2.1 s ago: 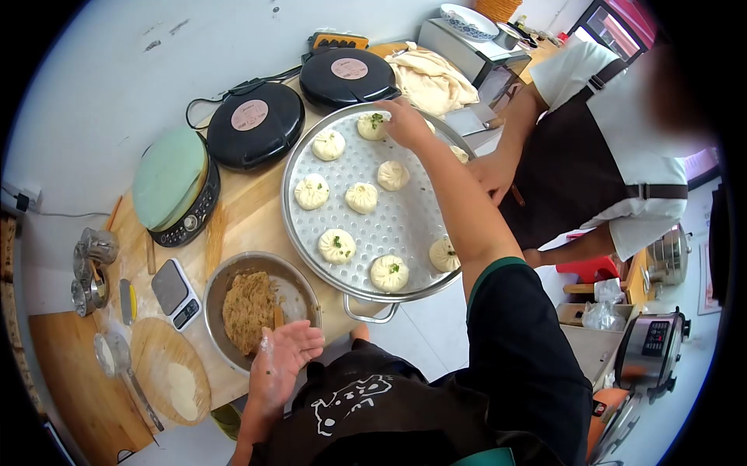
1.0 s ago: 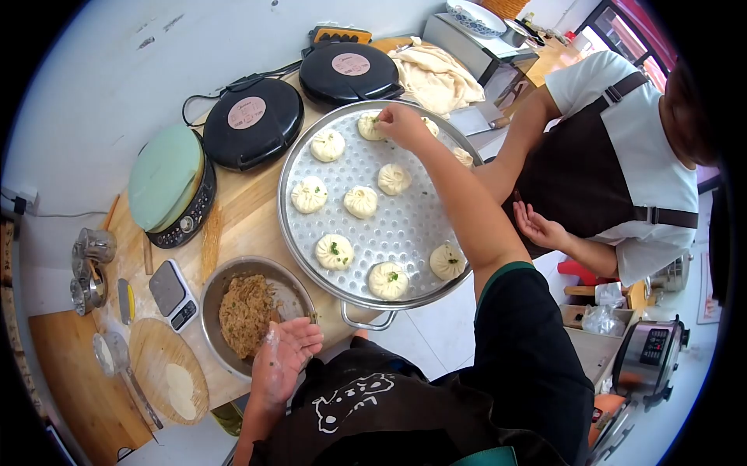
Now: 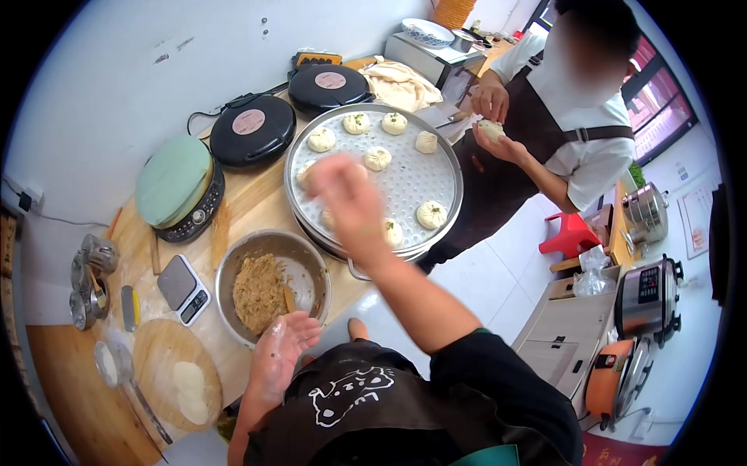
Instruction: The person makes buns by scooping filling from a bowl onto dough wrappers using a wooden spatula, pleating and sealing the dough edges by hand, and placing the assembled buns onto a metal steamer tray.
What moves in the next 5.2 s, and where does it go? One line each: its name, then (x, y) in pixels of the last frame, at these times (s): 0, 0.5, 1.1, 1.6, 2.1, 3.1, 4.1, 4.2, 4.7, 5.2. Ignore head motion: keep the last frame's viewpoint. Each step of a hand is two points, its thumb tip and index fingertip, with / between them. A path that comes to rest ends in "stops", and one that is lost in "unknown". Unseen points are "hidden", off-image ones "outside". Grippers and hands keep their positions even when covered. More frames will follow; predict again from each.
wooden spatula: (289, 299) (289, 299) (289, 299) (289, 299) (289, 299) (309, 272) (314, 306) (314, 308) (306, 295) (314, 301)
left hand: (277, 320)/(304, 316) (235, 365)/(254, 354) (244, 321)/(220, 291) (258, 309)/(237, 279) (258, 299)/(239, 269) (196, 380)/(186, 373) (241, 331)/(253, 328) (242, 331)/(253, 328) (239, 332)/(251, 330) (221, 347)/(231, 343)
right hand: (319, 177)/(311, 180) (246, 293)/(247, 279) (254, 306)/(253, 326) (279, 300)/(286, 315) (302, 283)/(304, 281) (291, 296)/(289, 291) (302, 324)/(295, 321) (303, 326)/(296, 323) (292, 314)/(288, 314) (281, 324)/(288, 332)

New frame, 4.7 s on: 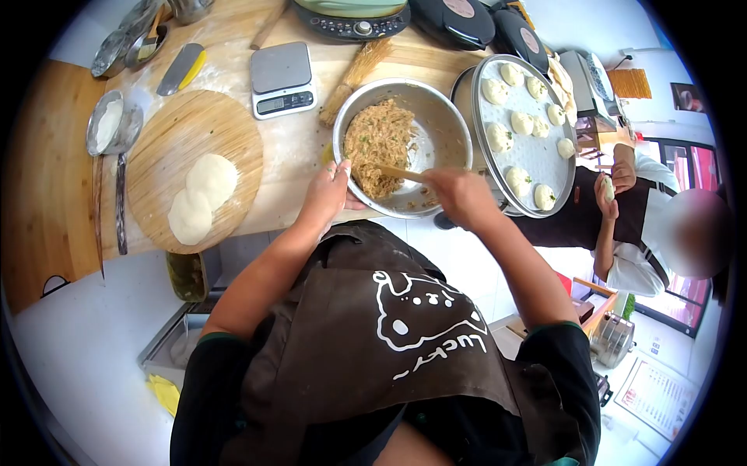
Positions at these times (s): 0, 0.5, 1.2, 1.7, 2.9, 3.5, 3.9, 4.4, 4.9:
wooden spatula: (403, 174) (398, 186) (411, 165) (417, 165) (380, 103) (405, 143) (419, 152) (433, 161) (522, 137)
round dough wrapper: (190, 217) (190, 217) (203, 217) (160, 201) (341, 100) (270, 63) stops
left hand: (349, 161)/(351, 168) (315, 163)/(322, 167) (192, 217)/(182, 208) (139, 198)/(154, 177) (316, 70)/(345, 70) (253, 48)/(269, 45) (256, 46)/(265, 49) (241, 41)/(249, 47) (480, 171)/(462, 197)
right hand: (437, 184)/(427, 181) (413, 185)/(408, 196) (425, 175)/(413, 175) (432, 176)/(419, 175) (422, 147)/(400, 114) (436, 189)/(434, 157) (447, 201)/(447, 172) (457, 196)/(459, 175) (541, 156)/(517, 129)

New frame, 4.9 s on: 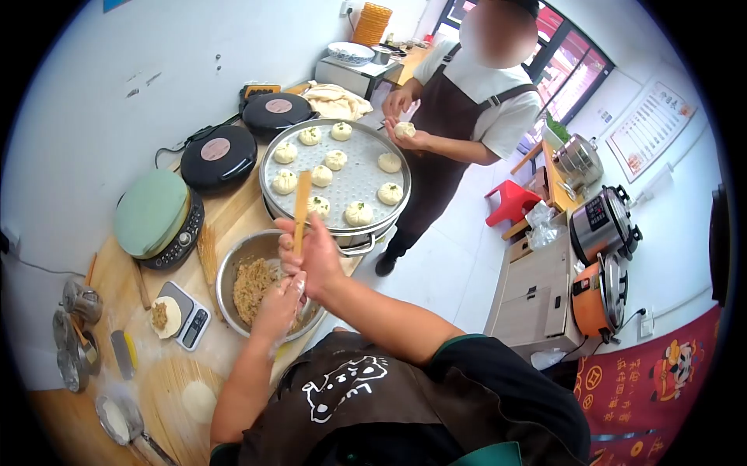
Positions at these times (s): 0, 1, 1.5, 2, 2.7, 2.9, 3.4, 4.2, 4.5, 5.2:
wooden spatula: (301, 212) (305, 256) (308, 256) (305, 262) (242, 286) (247, 288) (289, 288) (320, 314) (320, 314) hidden
round dough wrapper: (163, 317) (163, 317) (163, 317) (159, 317) (207, 295) (221, 296) (231, 307) (277, 319) (291, 312) (332, 280)
left hand: (295, 271)/(308, 293) (147, 368)/(150, 363) (154, 331)/(161, 333) (145, 322)/(146, 313) (184, 303)/(192, 280) (207, 298)/(213, 279) (210, 306)/(222, 285) (270, 306)/(271, 295) (286, 301)/(287, 291) (322, 267)/(322, 256)
right hand: (318, 211)/(286, 221) (317, 275)/(307, 276) (319, 276)/(310, 276) (318, 281)/(311, 281) (270, 305)/(253, 291) (281, 306)/(264, 291) (306, 296)/(309, 294) (283, 304)/(284, 296) (295, 293)/(295, 285) (333, 262)/(330, 252)

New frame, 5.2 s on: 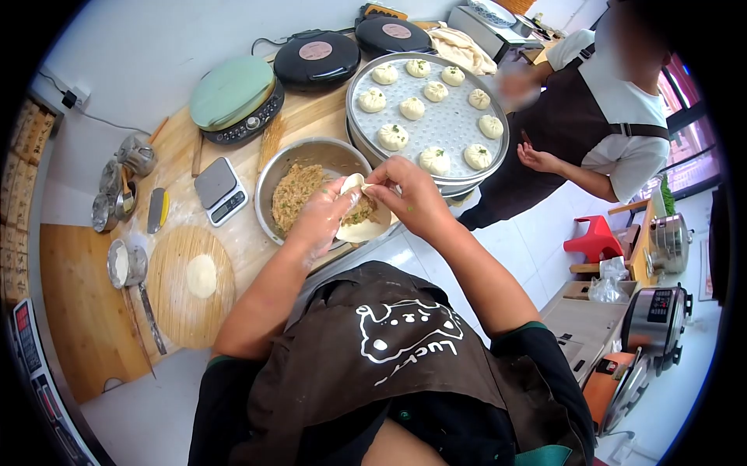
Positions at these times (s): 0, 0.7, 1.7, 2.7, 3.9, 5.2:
round dough wrapper: (362, 210) (366, 221) (361, 228) (370, 214) (361, 212) (376, 222)
left hand: (358, 192)/(367, 182) (368, 206)/(371, 189) (367, 211)/(380, 200) (364, 187)/(384, 175) (365, 201)/(371, 185) (379, 208)/(392, 200)
right hand: (372, 192)/(373, 180) (377, 205)/(377, 196) (382, 213)/(381, 204) (390, 195)/(395, 185) (385, 211)/(390, 201) (397, 218)/(395, 205)

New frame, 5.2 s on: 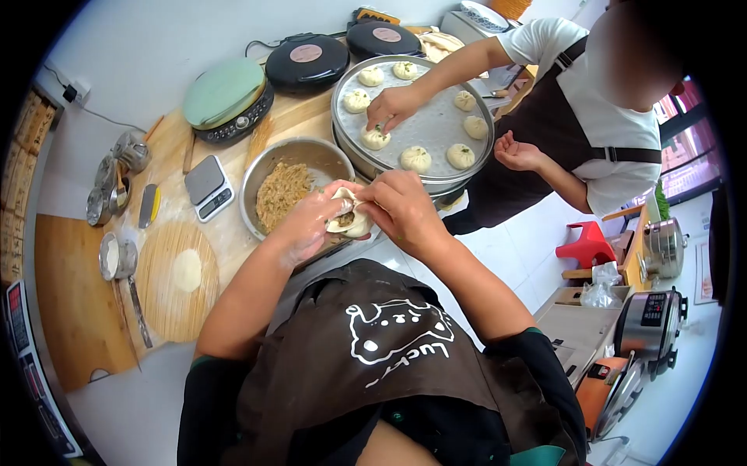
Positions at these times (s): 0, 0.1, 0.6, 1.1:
round dough wrapper: (348, 214) (346, 216) (343, 207) (339, 199)
left hand: (350, 200)/(364, 193) (349, 200)/(364, 194) (344, 198)/(361, 187) (339, 189)/(357, 177)

